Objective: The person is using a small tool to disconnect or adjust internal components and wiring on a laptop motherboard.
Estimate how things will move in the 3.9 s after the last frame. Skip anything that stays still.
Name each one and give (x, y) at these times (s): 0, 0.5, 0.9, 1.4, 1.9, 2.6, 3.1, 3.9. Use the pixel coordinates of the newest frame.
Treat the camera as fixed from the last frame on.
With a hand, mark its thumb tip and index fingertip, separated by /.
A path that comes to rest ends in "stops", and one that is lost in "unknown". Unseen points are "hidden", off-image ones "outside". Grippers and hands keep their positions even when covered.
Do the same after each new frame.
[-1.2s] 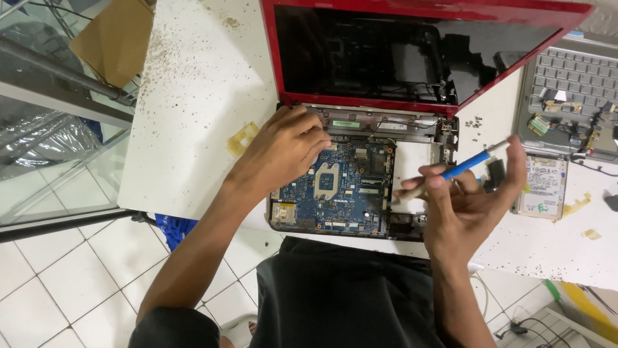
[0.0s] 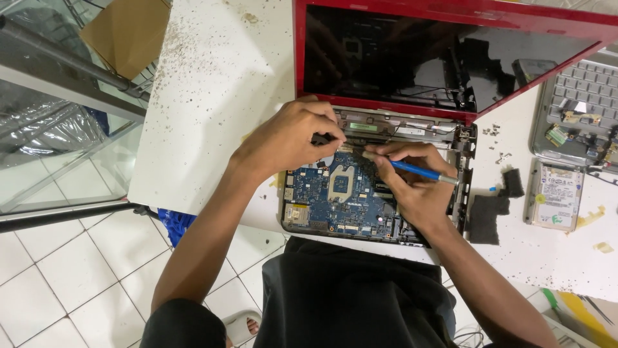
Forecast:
blue-handled precision tool: (413, 169) (405, 173) (398, 180) (397, 186) (396, 193) stops
left hand: (338, 144)/(335, 146) (337, 150)/(337, 144) (336, 145)/(352, 129) (332, 142)/(371, 122) (330, 138)/(371, 119) (331, 139)/(361, 125) (333, 142)/(354, 136) (335, 146)/(355, 137)
right hand: (374, 159)/(387, 157) (368, 162)/(382, 162) (366, 166)/(373, 163) (369, 173)/(367, 169) (367, 175)/(361, 172) stops

